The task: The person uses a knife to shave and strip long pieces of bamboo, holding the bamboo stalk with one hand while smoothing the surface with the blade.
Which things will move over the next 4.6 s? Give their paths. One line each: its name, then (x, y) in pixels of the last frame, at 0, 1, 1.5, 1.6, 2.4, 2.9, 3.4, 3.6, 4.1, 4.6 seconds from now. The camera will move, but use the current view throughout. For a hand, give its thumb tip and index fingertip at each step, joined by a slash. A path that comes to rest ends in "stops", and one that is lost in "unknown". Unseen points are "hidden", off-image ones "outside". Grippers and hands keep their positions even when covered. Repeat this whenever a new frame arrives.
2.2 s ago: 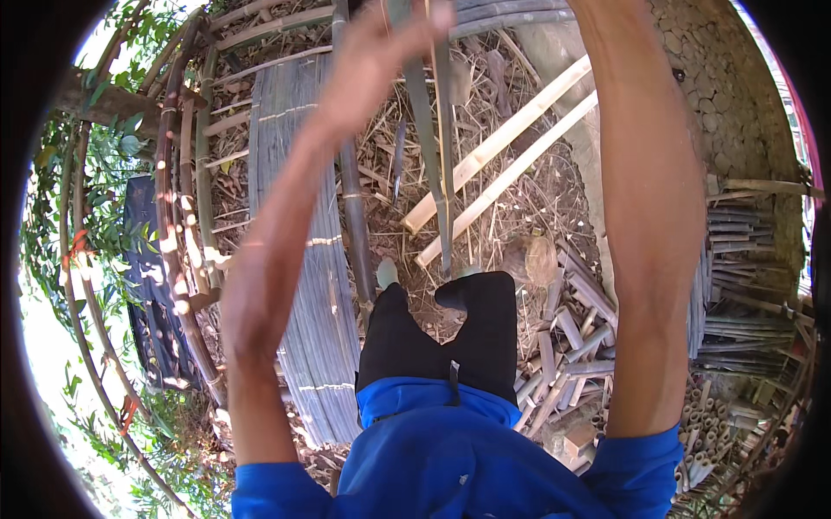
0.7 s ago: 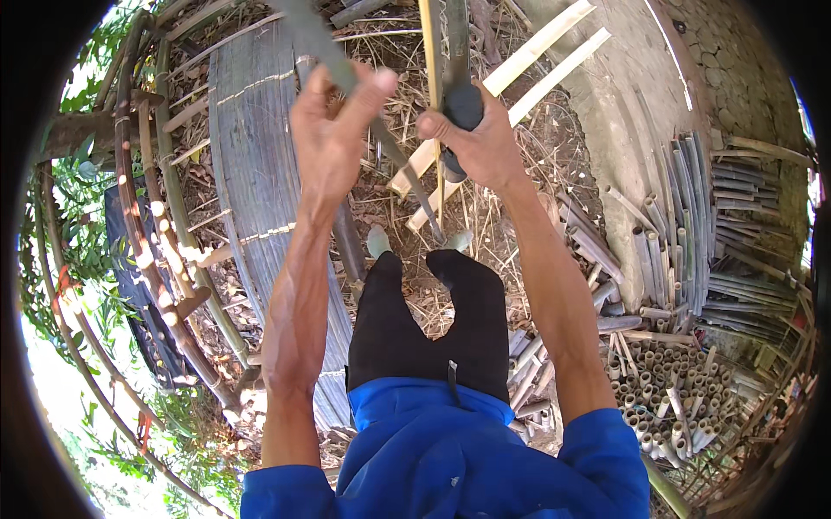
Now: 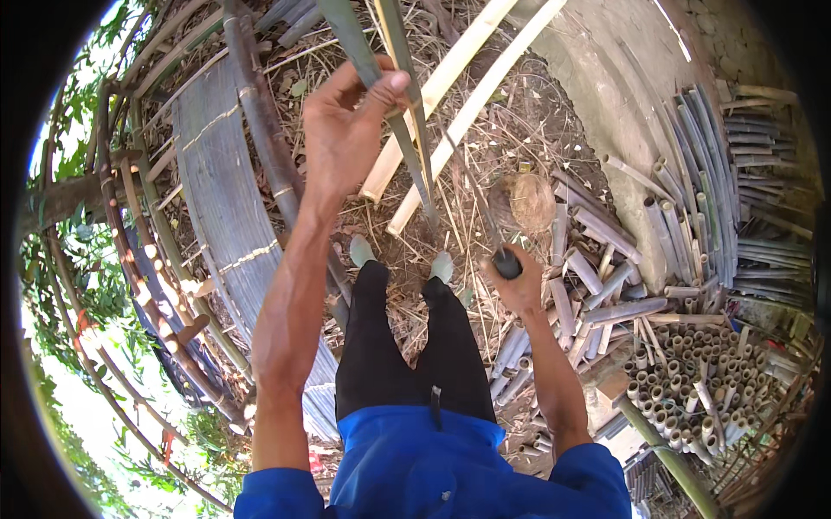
long knife with black handle: (486, 218) (452, 225) (459, 222) (460, 227) (529, 232) (481, 236) (462, 243) (462, 249) (453, 253) (455, 261)
narrow split green bamboo strips: (396, 104) (462, 137) (472, 151) (429, 137) (166, 305) (112, 367) (185, 263) (194, 251) (213, 237) (206, 239)
left hand: (403, 77)/(402, 70) (504, 40)/(481, 45) (493, 42)/(489, 55) (367, 15)/(396, 10) unknown
right hand: (483, 260)/(496, 248) (455, 244)/(458, 248) (467, 242)/(476, 232) (464, 252)/(470, 246) (527, 264)/(537, 261) (486, 268)/(500, 259) (471, 272)/(482, 264) (463, 276)/(485, 264) (452, 276)/(465, 268) (450, 285)/(466, 275)

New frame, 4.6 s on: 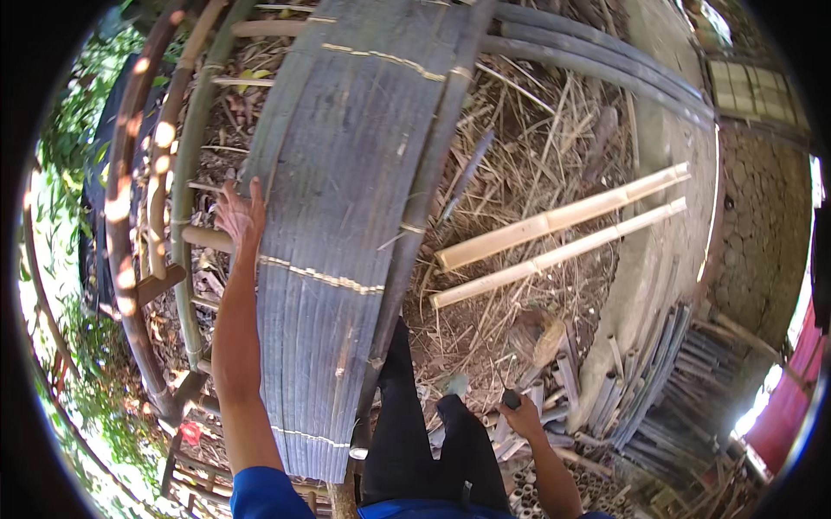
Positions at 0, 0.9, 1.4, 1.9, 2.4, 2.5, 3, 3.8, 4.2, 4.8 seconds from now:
long knife with black handle: (508, 387) (532, 342) (541, 345) (605, 314) (669, 330) (678, 329) (625, 312) (562, 420) (545, 440) (541, 432)
wide bamboo slat, gray outside and pale inside: (566, 253) (566, 253) (547, 263) (589, 316) (651, 296) (648, 266) (649, 409) (609, 493) (588, 492) (583, 504)
left hand: (257, 182)/(232, 182) (456, 310)/(456, 288) (451, 308)/(459, 290) (499, 423)/(489, 411) (464, 399)/(468, 371) (555, 374)/(573, 329) unknown
right hand: (498, 406)/(507, 401) (512, 370)/(513, 366) (522, 365)/(522, 367) (602, 316)/(590, 314) (653, 341)/(647, 327) (646, 339)/(661, 333) (576, 372)/(616, 353) (548, 450)/(562, 432) (531, 463)/(547, 450) (533, 452)/(549, 439)

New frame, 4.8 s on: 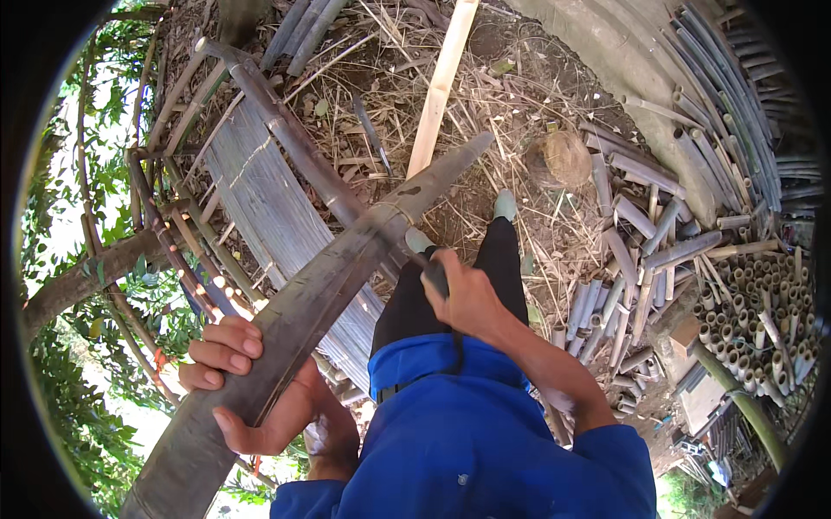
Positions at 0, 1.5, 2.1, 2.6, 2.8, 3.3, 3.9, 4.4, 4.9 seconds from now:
long knife with black handle: (405, 248) (447, 216) (439, 215) (481, 185) (453, 166) (456, 175) (462, 176) (459, 164) (466, 176)
wide bamboo slat, gray outside and pale inside: (318, 288) (356, 318) (372, 326) (363, 194) (366, 214) (381, 219) (373, 231) (373, 239) (375, 232)
left hand: (218, 419)/(214, 380) (313, 468)/(274, 420) (339, 485)/(306, 435) (168, 347)/(172, 317) (168, 365)/(173, 351) (182, 357)/(187, 344) (178, 384)/(185, 380) (182, 395)/(194, 385) (188, 377)/(196, 382)
right hand: (433, 269)/(445, 247) (459, 252)/(471, 231) (470, 254)/(479, 229) (491, 211)/(500, 199) (470, 199)/(480, 193) (469, 197)/(473, 185) (469, 202)/(474, 190) (470, 201)/(474, 186) (475, 207)/(482, 195)

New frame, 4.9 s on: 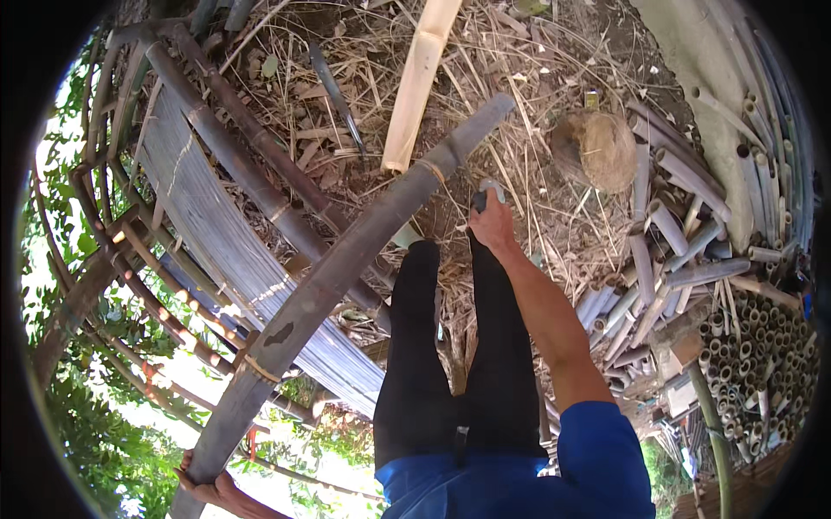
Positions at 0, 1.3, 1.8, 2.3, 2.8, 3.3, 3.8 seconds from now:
long knife with black handle: (460, 171) (447, 146) (460, 149) (590, 202) (573, 211) outside outside
wide bamboo slat, gray outside and pale inside: (325, 282) (339, 280) (323, 295) (293, 397) outside outside outside
left hand: (176, 466)/(183, 466) (189, 491)/(200, 495) outside/(183, 515) unknown
right hand: (469, 219)/(481, 201) (470, 208)/(474, 189) (494, 199)/(500, 185) (587, 246)/(596, 234) (580, 265)/(591, 239) outside outside

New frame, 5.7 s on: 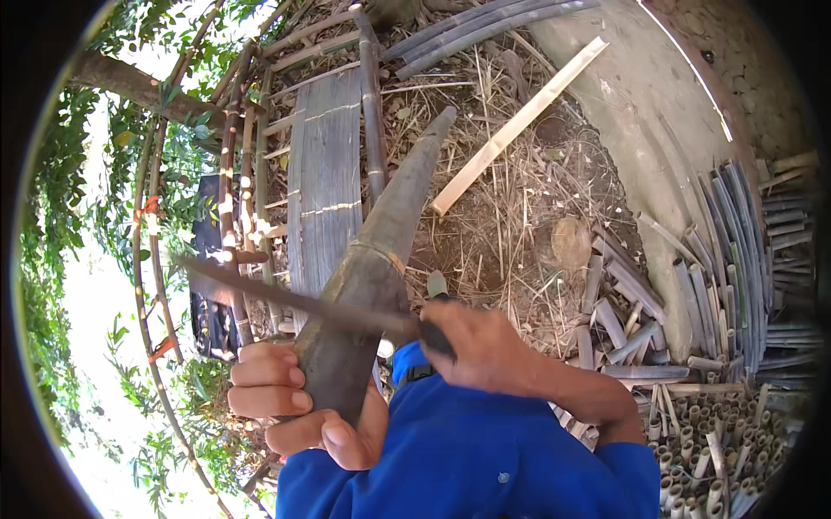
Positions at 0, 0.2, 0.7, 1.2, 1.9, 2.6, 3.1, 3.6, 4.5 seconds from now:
long knife with black handle: (325, 309) (333, 304) (335, 304) (353, 281) (405, 248) (458, 179) (371, 160) (322, 268) (450, 175)
wide bamboo slat, gray outside and pale inside: (380, 253) (391, 248) (395, 250) (398, 257) (333, 231) (265, 180) (294, 251) (347, 305) (345, 208)
left hand: (333, 428)/(323, 418) (353, 430)/(340, 418) (392, 444)/(369, 431) (413, 453)/(387, 438) (225, 382)/(199, 364) (138, 277)/(153, 254) (219, 333)/(230, 262) (297, 370)/(316, 319) (229, 380)/(216, 281)
right hand: (428, 335)/(432, 303) (435, 315)/(443, 288) (436, 320)/(442, 293) (448, 312)/(451, 272) (424, 282)/(437, 257) (477, 252)/(494, 234) (446, 266)/(461, 219) (437, 315)/(446, 275) (476, 207)/(487, 188)

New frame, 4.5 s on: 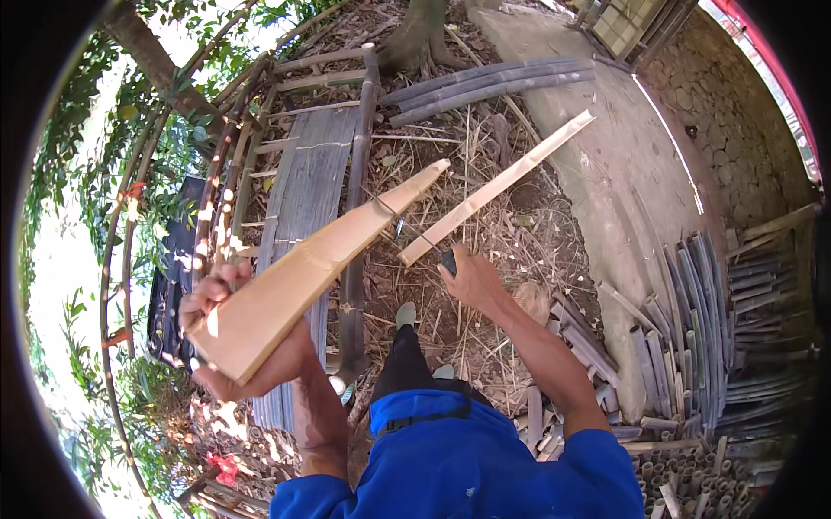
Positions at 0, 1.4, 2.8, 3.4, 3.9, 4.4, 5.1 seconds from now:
long knife with black handle: (418, 234) (491, 311) (519, 373) (504, 343) (519, 284) (694, 256) (644, 295)
wide bamboo slat, gray outside and pale inside: (325, 253) hidden (375, 295) (328, 94) (529, 87) (632, 235) (592, 283)
right hand: (438, 267)/(451, 250) (487, 338)/(499, 334) (516, 395)/(524, 393) (498, 373)/(508, 370) (507, 334)/(515, 333) (629, 367)/(655, 325) (588, 407)/(630, 359)

